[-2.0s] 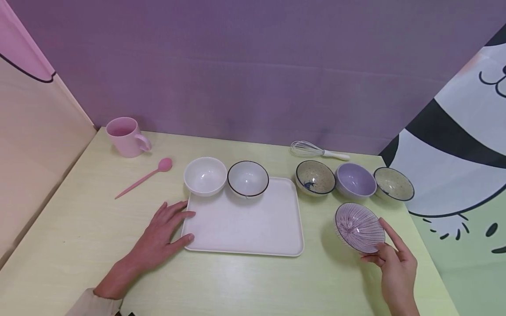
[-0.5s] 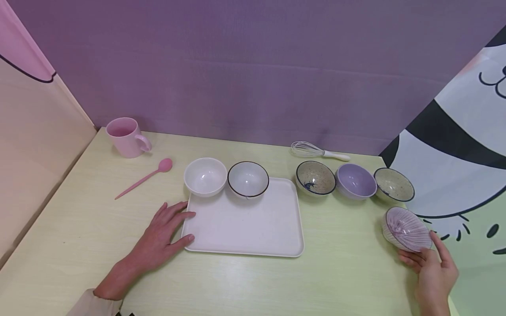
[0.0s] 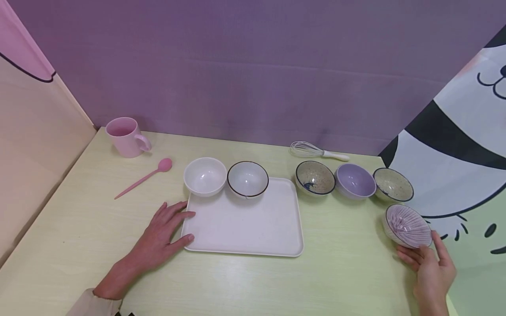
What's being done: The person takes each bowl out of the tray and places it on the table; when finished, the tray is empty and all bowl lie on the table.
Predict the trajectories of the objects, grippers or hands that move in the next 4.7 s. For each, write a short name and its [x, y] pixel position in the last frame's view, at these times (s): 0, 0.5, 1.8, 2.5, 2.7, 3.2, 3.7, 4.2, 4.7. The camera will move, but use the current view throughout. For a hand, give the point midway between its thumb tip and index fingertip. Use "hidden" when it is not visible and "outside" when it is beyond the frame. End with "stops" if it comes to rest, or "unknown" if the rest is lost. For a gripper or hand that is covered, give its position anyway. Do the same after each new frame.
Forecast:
right hand: [431, 234] [431, 232] [367, 216] [302, 210] [288, 211] [278, 196] [275, 185] [273, 178] [274, 179]

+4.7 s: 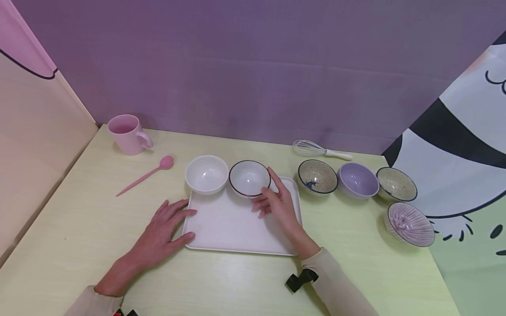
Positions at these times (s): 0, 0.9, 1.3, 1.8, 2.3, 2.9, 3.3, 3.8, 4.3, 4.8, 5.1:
white bowl with dark rim: [250, 178] [262, 194] [276, 204] [297, 215] [321, 224] [347, 229] [357, 229] [365, 227] [369, 225] [372, 222] [372, 221]
right hand: [275, 178] [288, 191] [303, 202] [323, 212] [346, 221] [371, 228] [381, 231] [390, 232] [392, 230] [395, 228] [396, 225]

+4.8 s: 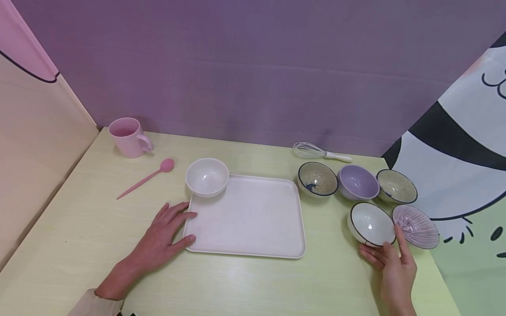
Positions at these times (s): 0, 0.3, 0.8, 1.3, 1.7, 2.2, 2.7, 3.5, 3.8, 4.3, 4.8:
right hand: [396, 231] [396, 228] [396, 227] [395, 229] [393, 232] [372, 226] [341, 217] [301, 204] [287, 203] [265, 201] [252, 196]

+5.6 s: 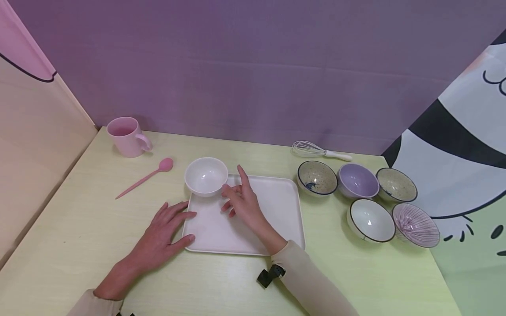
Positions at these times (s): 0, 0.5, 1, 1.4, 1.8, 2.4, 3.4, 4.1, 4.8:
plain white bowl: [206, 176] [206, 176] [206, 176] [206, 178] [208, 182] [218, 190] [254, 201] [287, 208] [314, 219]
right hand: [242, 174] [235, 170] [233, 172] [234, 173] [237, 178] [247, 185] [282, 196] [314, 205] [340, 217]

